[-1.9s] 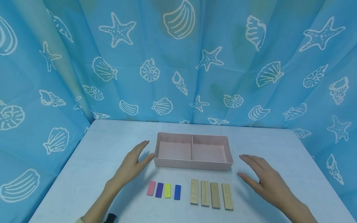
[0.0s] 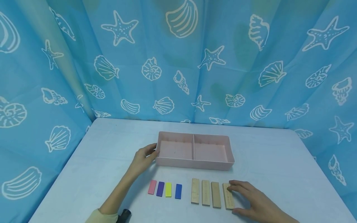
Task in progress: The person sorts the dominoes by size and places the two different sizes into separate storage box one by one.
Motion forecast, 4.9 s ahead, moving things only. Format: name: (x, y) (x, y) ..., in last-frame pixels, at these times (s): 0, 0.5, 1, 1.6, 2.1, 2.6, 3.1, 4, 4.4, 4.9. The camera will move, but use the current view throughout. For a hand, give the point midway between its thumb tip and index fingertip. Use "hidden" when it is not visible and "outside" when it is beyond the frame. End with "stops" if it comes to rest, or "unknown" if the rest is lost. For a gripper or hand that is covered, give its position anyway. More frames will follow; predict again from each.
large wooden domino: (228, 196) (228, 196) (228, 196) (236, 188) (237, 174) (230, 156) (220, 144) (198, 148) (197, 152) (198, 152)
right hand: (228, 196) (226, 197) (226, 196) (234, 189) (237, 175) (230, 158) (220, 146) (199, 150) (198, 152) (198, 154)

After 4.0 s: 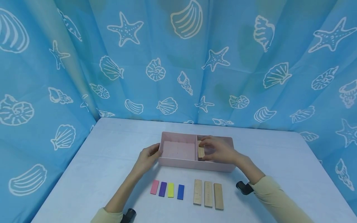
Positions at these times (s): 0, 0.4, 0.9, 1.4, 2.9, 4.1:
right hand: (202, 151) (201, 154) (201, 155) (200, 155) (225, 187) (219, 198)

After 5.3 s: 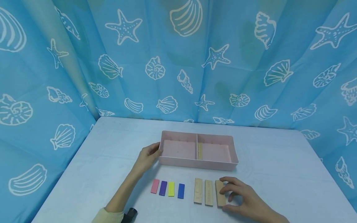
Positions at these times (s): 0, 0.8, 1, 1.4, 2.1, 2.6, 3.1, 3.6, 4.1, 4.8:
large wooden domino: (220, 193) (221, 182) (222, 175) (222, 159) (210, 146) (205, 151) stops
right hand: (222, 197) (223, 187) (223, 181) (224, 164) (211, 149) (207, 153) (207, 154) (207, 153) (212, 153) (216, 182)

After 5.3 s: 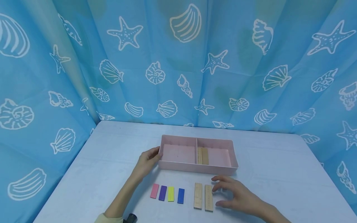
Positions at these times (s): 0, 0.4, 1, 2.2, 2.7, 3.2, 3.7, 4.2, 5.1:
large wooden domino: (209, 198) (209, 198) (209, 198) (211, 199) (216, 198) (221, 191) (222, 178) (222, 163) (209, 151)
right hand: (214, 195) (211, 197) (208, 200) (210, 202) (215, 200) (222, 194) (223, 182) (223, 167) (210, 154)

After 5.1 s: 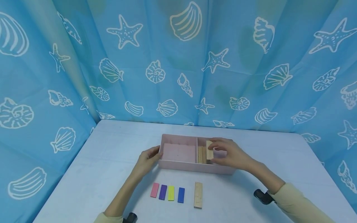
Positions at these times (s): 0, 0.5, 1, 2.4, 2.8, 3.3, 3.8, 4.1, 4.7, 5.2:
large wooden domino: (210, 151) (204, 151) (201, 152) stops
right hand: (211, 153) (205, 153) (202, 154) (200, 155) (201, 154) (204, 153) (205, 167) (204, 179) (199, 197) (198, 200)

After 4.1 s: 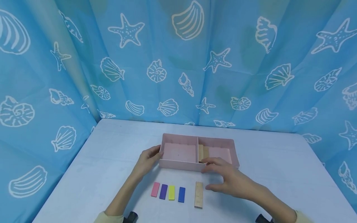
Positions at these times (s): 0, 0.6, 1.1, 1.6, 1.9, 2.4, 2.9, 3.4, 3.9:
large wooden domino: (199, 195) (199, 195) (199, 194) (198, 194) (198, 194) (199, 194) (199, 194) (206, 190) (216, 177)
right hand: (204, 179) (200, 197) (199, 200) (199, 199) (198, 199) (198, 198) (198, 199) (207, 193) (217, 182)

